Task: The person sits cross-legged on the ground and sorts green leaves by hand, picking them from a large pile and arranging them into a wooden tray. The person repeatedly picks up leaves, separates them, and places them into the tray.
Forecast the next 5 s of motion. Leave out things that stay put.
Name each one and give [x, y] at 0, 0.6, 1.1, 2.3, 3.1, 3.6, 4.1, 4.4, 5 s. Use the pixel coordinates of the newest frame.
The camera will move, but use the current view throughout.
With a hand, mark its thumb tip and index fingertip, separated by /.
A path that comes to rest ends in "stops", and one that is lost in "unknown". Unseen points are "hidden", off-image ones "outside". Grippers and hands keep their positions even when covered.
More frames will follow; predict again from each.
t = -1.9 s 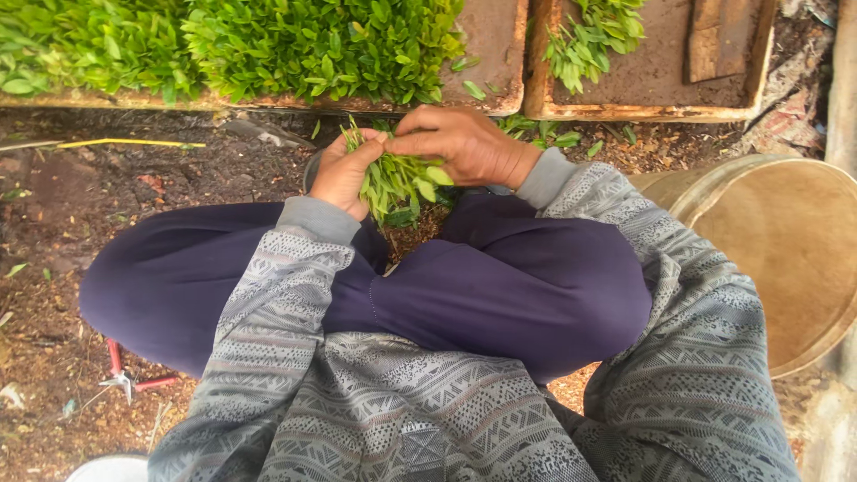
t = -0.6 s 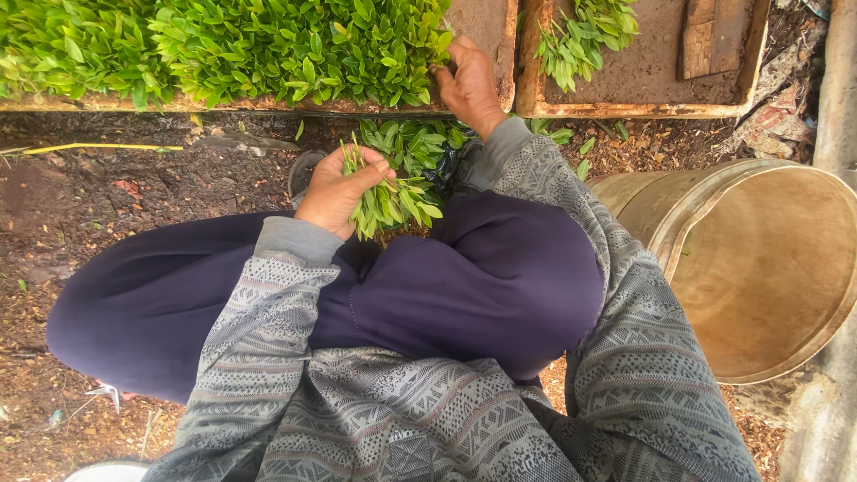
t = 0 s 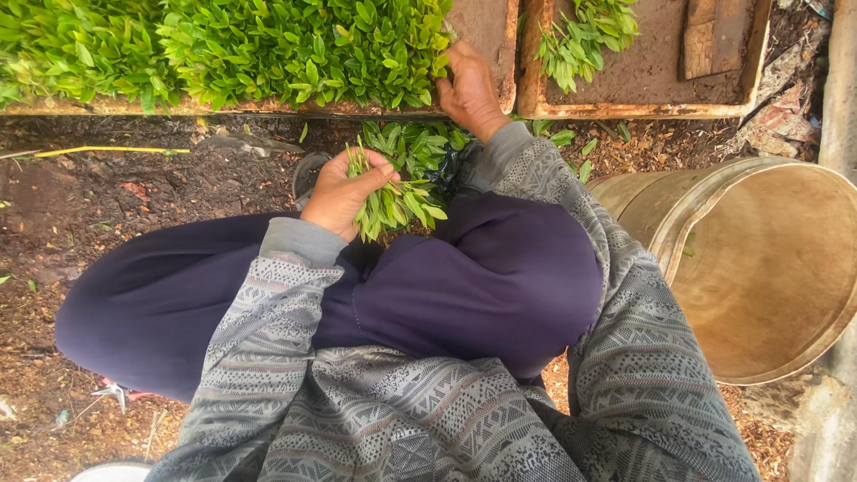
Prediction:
bunch of green leaf cuttings: [388, 198] [377, 187] [384, 190] [379, 202] [374, 201] [371, 199] [375, 196] [377, 196] [387, 207]
left hand: [388, 169]/[382, 164] [367, 152]/[364, 151] [379, 153]/[376, 151] [391, 171]/[384, 167] [386, 170]/[380, 167] [377, 167]/[375, 166] [378, 168]/[377, 160] [378, 164]/[372, 154] [396, 181]/[391, 167]
right hand: [440, 77]/[449, 70] [438, 86]/[435, 64] [406, 178]/[388, 167] [438, 87]/[430, 76] [442, 98]/[435, 85] [438, 94]/[434, 74] [442, 97]/[436, 73] [438, 90]/[432, 77] [413, 184]/[380, 169]

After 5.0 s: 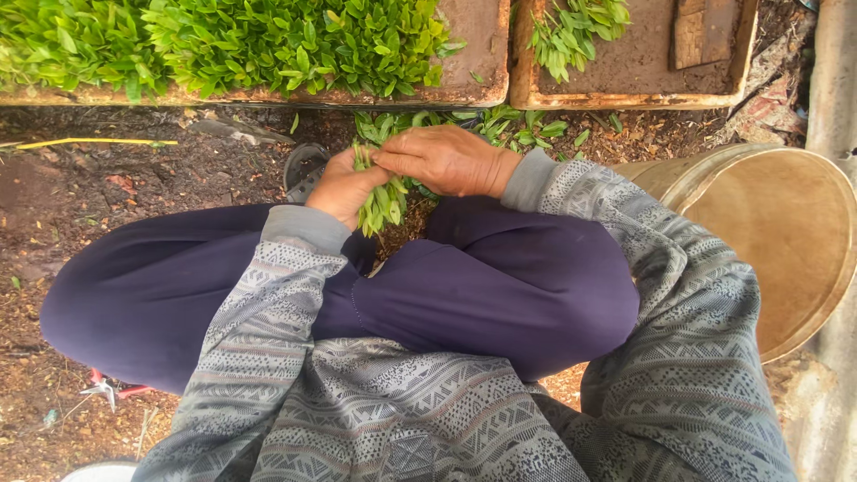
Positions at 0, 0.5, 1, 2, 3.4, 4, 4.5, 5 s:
bunch of green leaf cuttings: [380, 197] [384, 193] [384, 199] [390, 191] [380, 151] [377, 176] stops
green leaf sprig: hidden [409, 161] outside outside hidden hidden hidden hidden
left hand: [389, 170]/[384, 157] [382, 161]/[379, 159] [386, 164]/[385, 163] [396, 164]/[394, 162] [359, 124]/[362, 125] [364, 131]/[376, 126] [368, 139]/[377, 144] [371, 137]/[380, 140]
right hand: [407, 172]/[374, 157] [422, 149]/[410, 139] outside outside outside [387, 135]/[370, 125] outside outside

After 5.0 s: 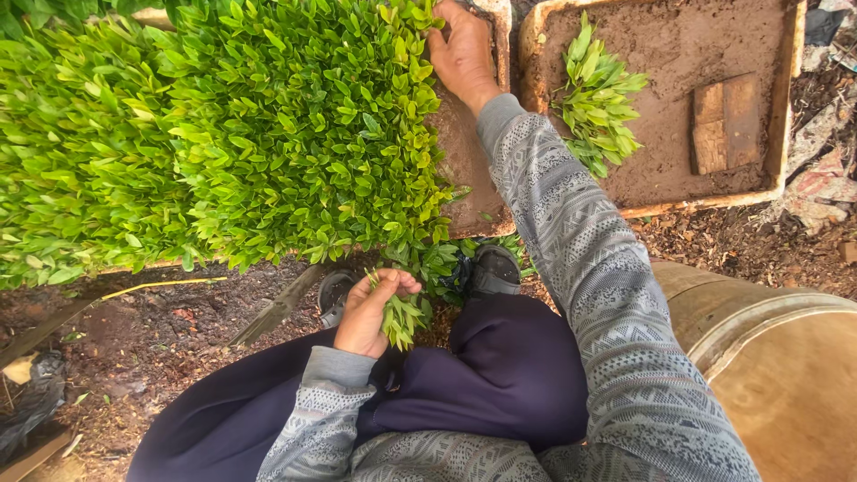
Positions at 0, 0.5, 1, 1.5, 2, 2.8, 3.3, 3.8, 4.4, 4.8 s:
green leaf sprig: hidden hidden hidden [412, 256] [441, 31] [429, 42] hidden hidden hidden hidden
green leaf sprig: hidden hidden hidden hidden hidden hidden hidden hidden [432, 169] [447, 49]
left hand: [393, 276]/[401, 277] [389, 274]/[395, 276] [403, 275]/[399, 269] [389, 274]/[384, 270] [391, 281]/[390, 277] [393, 286]/[391, 283] [392, 286]/[394, 284] [398, 283]/[393, 269] [399, 283]/[392, 275] [398, 286]/[393, 279]

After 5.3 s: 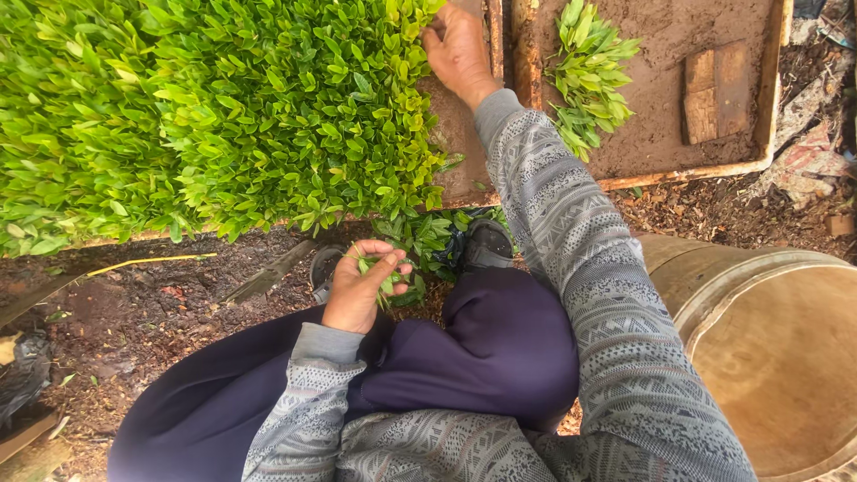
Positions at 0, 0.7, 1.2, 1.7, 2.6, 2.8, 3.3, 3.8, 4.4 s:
bunch of green leaf cuttings: [380, 277] [380, 280] [386, 279] [380, 256] [381, 268] [379, 263] [378, 267] stops
green leaf sprig: hidden hidden hidden hidden [458, 27] [430, 26] hidden hidden hidden

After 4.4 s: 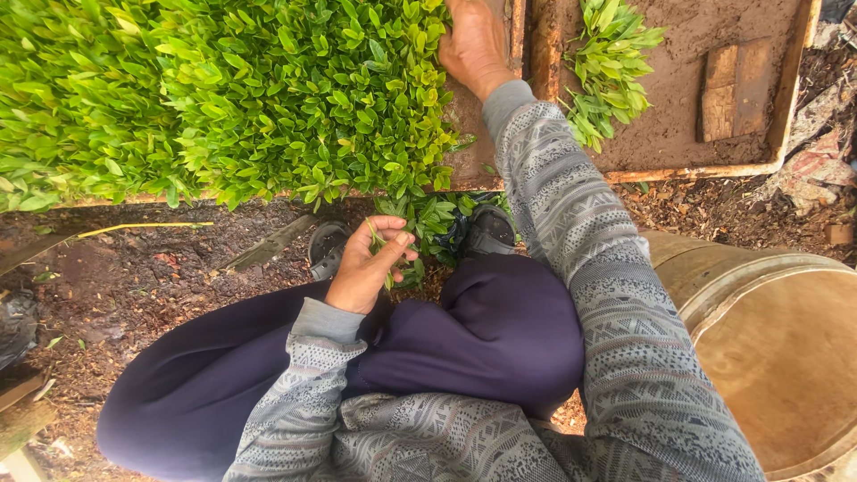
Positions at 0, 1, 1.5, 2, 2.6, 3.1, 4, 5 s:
green leaf sprig: hidden hidden [388, 259] [444, 33] [440, 36] [447, 37] hidden hidden
left hand: [403, 239]/[401, 225] [355, 211]/[393, 211] [316, 211]/[386, 189] [358, 216]/[379, 197] [370, 224]/[387, 204] [377, 230]/[395, 210] [382, 236]/[395, 215] outside/[115, 395]

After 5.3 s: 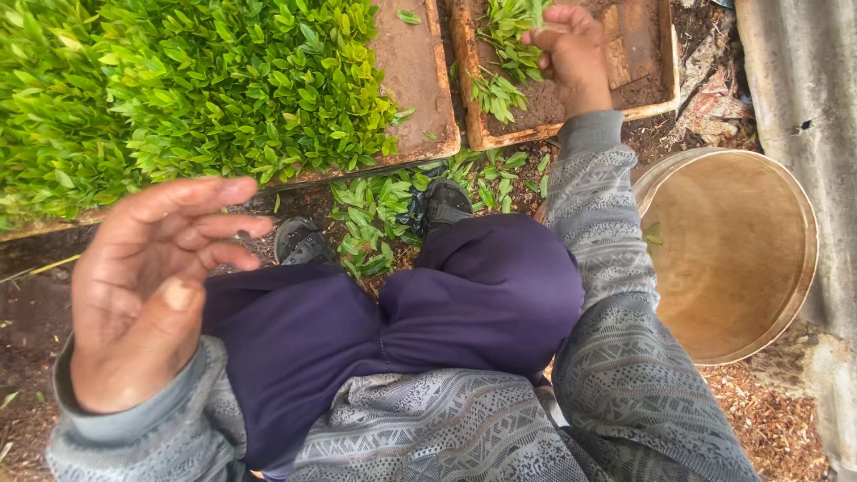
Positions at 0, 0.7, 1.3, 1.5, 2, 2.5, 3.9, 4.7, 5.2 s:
green leaf sprig: [533, 16] [372, 16] [370, 33] [369, 43] hidden hidden hidden hidden hidden
green leaf sprig: hidden hidden hidden hidden hidden hidden hidden [576, 36] [391, 31]
left hand: [182, 285]/[194, 193] [129, 275]/[146, 188] [142, 275]/[153, 194] [150, 278]/[157, 190] [152, 277]/[151, 193] [139, 291]/[134, 196] [132, 287]/[133, 202] [140, 271]/[140, 192] [149, 256]/[144, 179]
right hand: [537, 30]/[547, 13] [383, 46]/[386, 40] [374, 53]/[360, 34] [378, 56]/[366, 46] [375, 50]/[386, 52] [383, 56]/[383, 48] [532, 68]/[532, 70] [564, 51]/[570, 51] [403, 60]/[404, 59]

